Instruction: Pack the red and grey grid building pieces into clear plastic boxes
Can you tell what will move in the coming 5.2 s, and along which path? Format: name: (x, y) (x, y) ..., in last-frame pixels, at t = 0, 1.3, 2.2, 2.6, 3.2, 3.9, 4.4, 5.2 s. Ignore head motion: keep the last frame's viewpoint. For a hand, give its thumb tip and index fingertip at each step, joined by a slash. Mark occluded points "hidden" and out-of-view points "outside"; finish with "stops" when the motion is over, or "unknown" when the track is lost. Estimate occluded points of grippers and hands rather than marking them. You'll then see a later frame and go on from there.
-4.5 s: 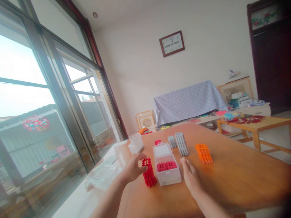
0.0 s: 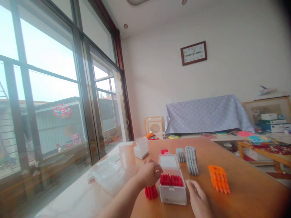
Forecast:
red grid building piece: hidden hidden hidden (150, 178) (159, 171) (163, 177) hidden hidden
red grid building piece: hidden hidden hidden hidden hidden hidden (150, 179) (166, 168)
left hand: (159, 175)/(163, 175) (174, 183)/(173, 173) (168, 172)/(171, 175) (150, 184)/(153, 173) (159, 177)/(161, 170) (164, 180)/(166, 184) (152, 182)/(154, 172) (167, 176)/(168, 168)

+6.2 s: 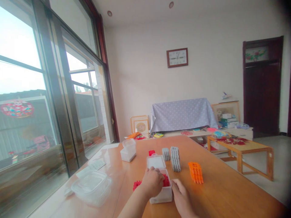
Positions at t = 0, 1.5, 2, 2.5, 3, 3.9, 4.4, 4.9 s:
red grid building piece: hidden (138, 184) (147, 173) (151, 177) (152, 176) hidden hidden hidden
red grid building piece: hidden hidden hidden hidden hidden (137, 184) (136, 184) (132, 188)
left hand: (162, 181)/(162, 186) (138, 192)/(140, 179) (148, 178)/(148, 171) (152, 180)/(154, 177) (143, 177)/(146, 174) (137, 191)/(139, 183) (135, 188)/(137, 179) (125, 190)/(129, 183)

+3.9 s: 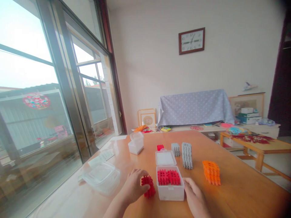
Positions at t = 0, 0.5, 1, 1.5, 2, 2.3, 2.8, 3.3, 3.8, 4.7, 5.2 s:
red grid building piece: (146, 180) (144, 179) (140, 182) (140, 181) (145, 167) (165, 170) (172, 174) (173, 174) (173, 173) hidden hidden
left hand: (145, 187)/(148, 178) (143, 183)/(145, 174) (133, 183)/(137, 177) (138, 185)/(137, 184) (145, 168)/(142, 171) (162, 171)/(162, 171) (170, 180)/(172, 175) (172, 181)/(175, 177) (174, 177)/(176, 178) (144, 191)/(147, 177) (142, 190)/(146, 176)

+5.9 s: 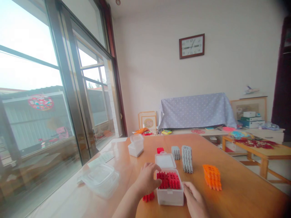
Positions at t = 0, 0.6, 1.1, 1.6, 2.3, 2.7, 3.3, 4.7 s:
red grid building piece: hidden hidden (146, 187) (145, 187) (158, 188) (160, 185) (159, 183) hidden
red grid building piece: hidden hidden hidden hidden hidden (144, 193) (144, 193) (154, 176)
left hand: (157, 182)/(161, 174) (159, 179)/(163, 181) (143, 194)/(141, 180) (142, 196)/(141, 184) (158, 205)/(152, 186) (147, 203)/(146, 194) (140, 201)/(142, 192) (148, 201)/(140, 183)
right hand: (183, 184)/(179, 185) (185, 183)/(180, 184) (185, 184)/(182, 182) (187, 185)/(184, 184) (160, 186)/(158, 181) (163, 185)/(161, 184) (161, 185)/(161, 192) (156, 176)/(154, 173)

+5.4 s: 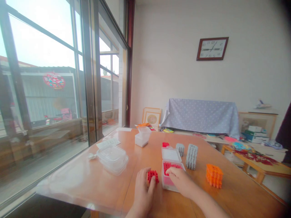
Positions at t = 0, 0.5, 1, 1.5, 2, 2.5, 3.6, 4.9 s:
red grid building piece: (152, 174) (152, 174) (152, 174) (161, 167) (171, 168) (170, 170) hidden hidden
red grid building piece: hidden hidden hidden (154, 175) (154, 175) (153, 175) (160, 167) (170, 170)
left hand: (153, 178)/(151, 171) (147, 178)/(147, 169) (148, 183)/(149, 169) (158, 177)/(152, 162) (147, 176)/(145, 166) (151, 184)/(152, 170) (159, 178)/(153, 161) (151, 184)/(151, 171)
right hand: (170, 174)/(168, 179) (171, 170)/(170, 178) (171, 168)/(171, 176) (166, 165)/(162, 163) (175, 168)/(169, 164) (172, 174)/(167, 175) (166, 166)/(163, 166) (176, 172)/(170, 172)

